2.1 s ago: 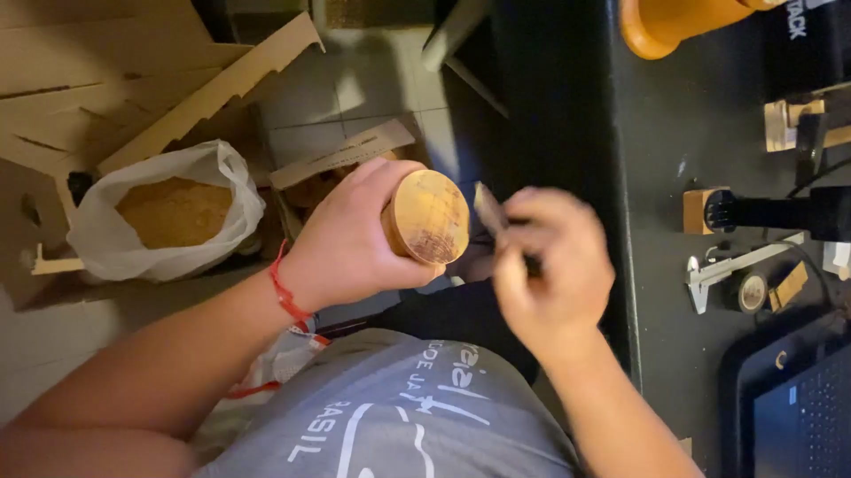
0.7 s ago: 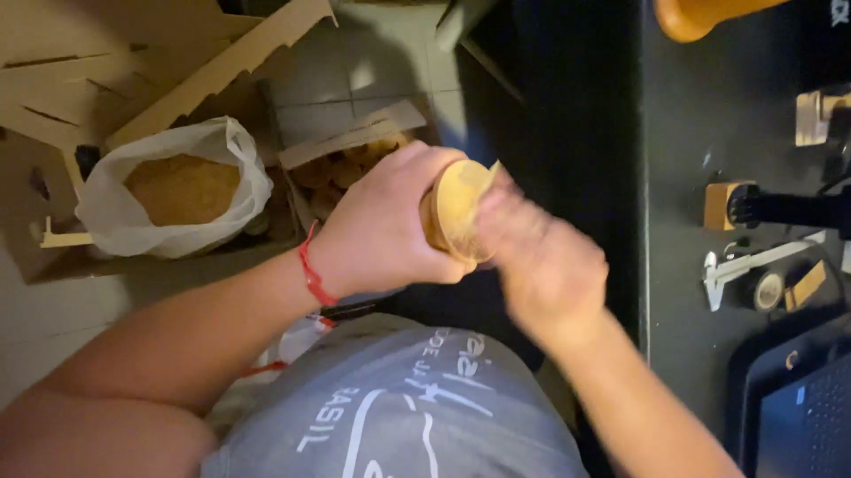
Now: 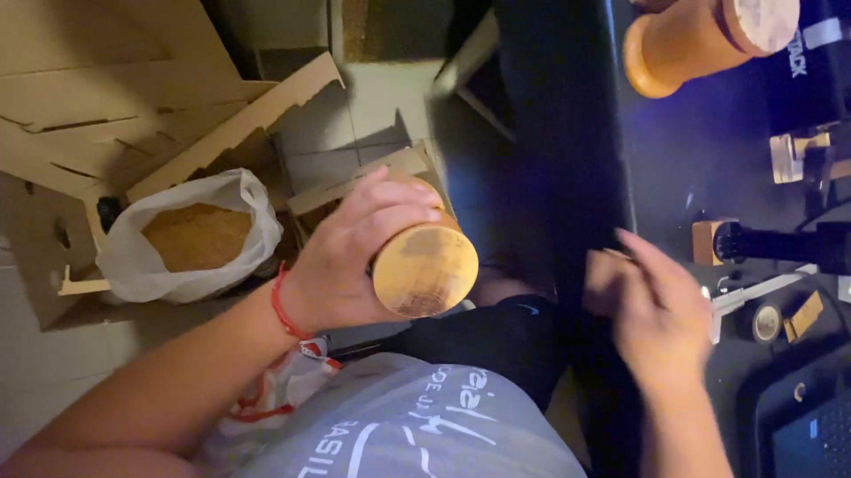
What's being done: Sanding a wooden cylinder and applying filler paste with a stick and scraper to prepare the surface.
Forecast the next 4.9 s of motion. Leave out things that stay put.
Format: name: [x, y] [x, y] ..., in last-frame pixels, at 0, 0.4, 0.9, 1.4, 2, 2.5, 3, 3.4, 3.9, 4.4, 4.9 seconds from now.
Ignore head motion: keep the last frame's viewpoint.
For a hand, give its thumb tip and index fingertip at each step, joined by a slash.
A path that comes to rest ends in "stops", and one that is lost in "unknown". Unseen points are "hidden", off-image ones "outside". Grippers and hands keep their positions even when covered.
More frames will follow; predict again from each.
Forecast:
turned wooden cylinder: [423, 263] [530, 317] [634, 387] [723, 455] outside outside outside outside outside outside outside
reddish sandpaper piece: [608, 279] [706, 390] [722, 408] stops
left hand: [445, 307]/[432, 220] [524, 364]/[556, 261] [628, 430]/[671, 361] outside/[746, 422] outside outside outside outside outside outside outside
right hand: [635, 274]/[626, 237] [731, 389]/[740, 372] [547, 463]/[697, 366] outside outside outside outside outside outside outside outside

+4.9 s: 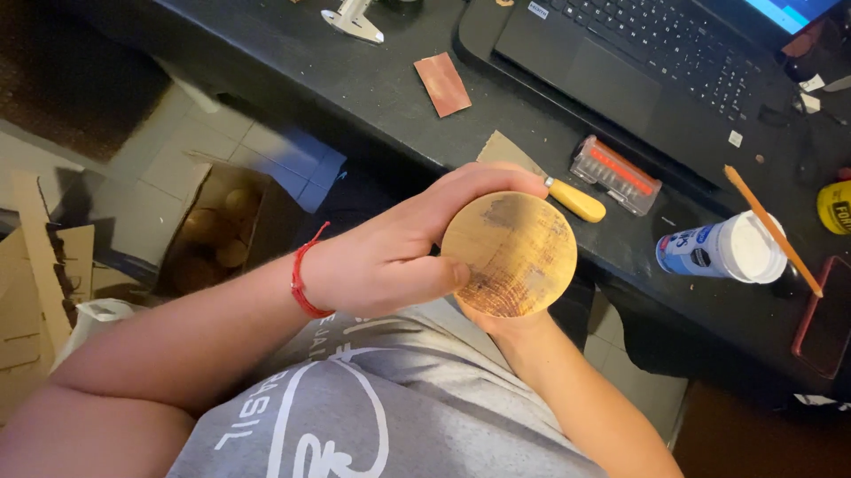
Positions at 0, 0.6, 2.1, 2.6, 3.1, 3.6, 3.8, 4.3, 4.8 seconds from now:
turned wooden cylinder: [509, 255] [511, 234] [504, 244] [493, 244] [482, 252] [476, 242] [482, 243] [499, 249] [501, 269]
left hand: [448, 265]/[532, 193] [476, 248]/[529, 172] [482, 256]/[531, 178] [484, 277]/[519, 210] [475, 292]/[504, 241] [488, 253]/[516, 206] [490, 239]/[527, 202] [467, 246]/[547, 205] [444, 243]/[541, 199]
right hand: [550, 257]/[499, 240] [548, 273]/[499, 254] [570, 227]/[494, 197] [558, 230]/[511, 183] [545, 235]/[507, 188] [534, 215]/[472, 195] [536, 215]/[460, 200] [529, 217]/[467, 204] [503, 221]/[451, 206]

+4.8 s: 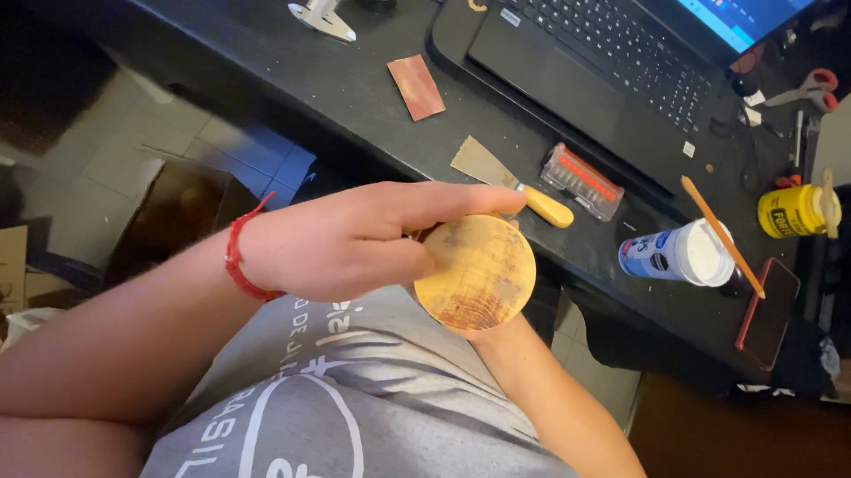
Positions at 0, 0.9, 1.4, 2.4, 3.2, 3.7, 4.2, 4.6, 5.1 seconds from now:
turned wooden cylinder: [473, 272] [466, 273] [410, 251] [456, 101] [467, 115] [485, 118] stops
yellow-handled metal scraper: [513, 183] [513, 183] [513, 183] [566, 281] [559, 217] stops
orange pencil stick: [723, 236] [723, 236] [723, 236] [723, 236] [723, 236] [739, 233] [845, 300] [832, 340] [809, 422]
round white plastic lid: [709, 252] [709, 252] [709, 252] [709, 252] [709, 252] [709, 252] [709, 252] [719, 259] [720, 378]
left hand: [417, 249]/[514, 204] [461, 222]/[504, 235] [423, 318]/[436, 198] [476, 151]/[459, 59] [504, 172]/[498, 87] [489, 157]/[491, 40] [668, 299]/[714, 206] [720, 301]/[786, 209] [726, 417]/[778, 348]
right hand: [474, 223]/[422, 207] [447, 251]/[407, 225] [465, 211]/[388, 209] [589, 305]/[549, 305] [559, 249]/[586, 232] [750, 248]/[745, 243] [822, 318]/[816, 299] [816, 369]/[821, 345] [783, 419]/[814, 421]

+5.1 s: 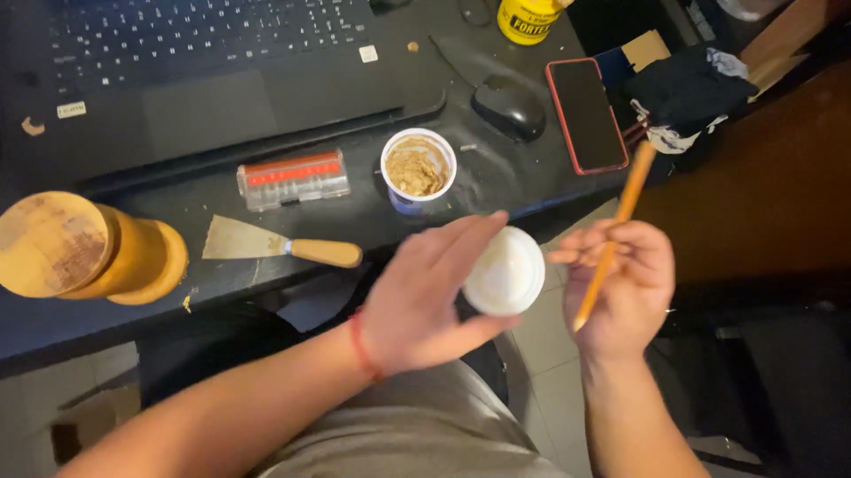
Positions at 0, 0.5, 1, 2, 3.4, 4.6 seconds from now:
orange pencil stick: [614, 236] [670, 280] [575, 199] [496, 222] [328, 297] [211, 255]
round white plastic lid: [505, 271] [519, 176] [509, 179] stops
blue and white filler cup: [418, 173] [418, 173] [414, 170] [441, 215] [347, 191] [347, 191]
left hand: [514, 320]/[498, 221] [492, 221]/[525, 155] [442, 219]/[362, 105] [424, 203]/[436, 190] [154, 350]/[177, 337] [127, 291]/outside
right hand: [589, 256]/[612, 236] [644, 289]/[658, 265] [530, 192]/[528, 182] [489, 220]/[477, 227] [347, 420]/[310, 331] [250, 275]/[178, 260]

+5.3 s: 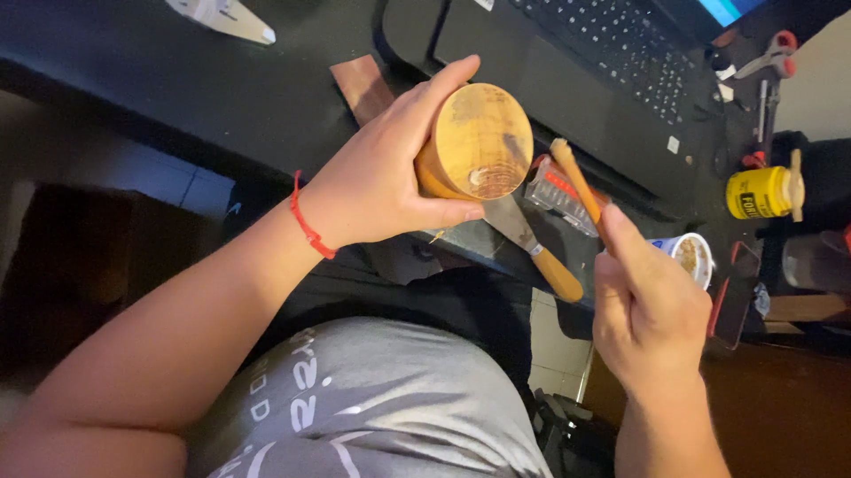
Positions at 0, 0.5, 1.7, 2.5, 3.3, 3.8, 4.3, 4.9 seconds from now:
orange pencil stick: [594, 212] [578, 194] [601, 171] [584, 177] [596, 171] [580, 186] [626, 191] [554, 213]
left hand: [476, 218]/[474, 66] [477, 216]/[474, 65] [475, 217]/[472, 66] [476, 214]/[474, 66] [477, 216]/[475, 66] [476, 216]/[474, 67] [474, 215]/[475, 68] [468, 217]/[481, 87]
right hand: [618, 258]/[614, 218] [607, 233]/[588, 202] [709, 185]/[626, 170] [608, 194]/[594, 177] [624, 184]/[607, 177] [609, 212]/[583, 184] [647, 208]/[630, 192] [581, 231]/[561, 209]

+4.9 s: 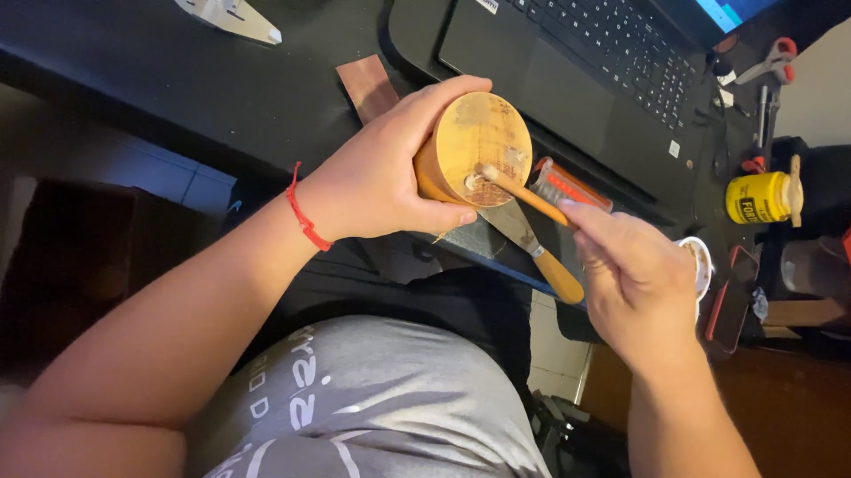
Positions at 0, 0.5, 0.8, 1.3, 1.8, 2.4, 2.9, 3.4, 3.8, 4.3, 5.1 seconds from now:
turned wooden cylinder: [476, 151] [478, 151] [478, 151] [474, 150] [476, 152] [476, 150] [474, 163] [472, 161] [472, 162] [457, 153] [457, 153]
orange pencil stick: [556, 215] [547, 224] [608, 200] [583, 193] [596, 182] [590, 200] [589, 180] [580, 200] [632, 200] [829, 327] [768, 294]
blue and white filler cup: [695, 268] [695, 268] [695, 268] [695, 268] [695, 268] [695, 268] [695, 268] [695, 268] [695, 268] [695, 268] [800, 318]
left hand: [471, 218]/[485, 89] [470, 219]/[486, 87] [473, 216]/[486, 87] [470, 219]/[486, 88] [469, 220]/[486, 87] [467, 219]/[486, 86] [460, 225]/[486, 111] [460, 223]/[484, 108] [459, 227]/[484, 108] [459, 231]/[473, 85] [712, 322]/[726, 274]
right hand: [583, 233]/[564, 211] [574, 240]/[555, 223] [633, 222]/[620, 200] [613, 215]/[592, 193] [618, 203]/[610, 187] [614, 224]/[596, 203] [621, 202]/[604, 185] [613, 214]/[593, 203] [636, 216]/[642, 206] outside [834, 311]/[816, 331]

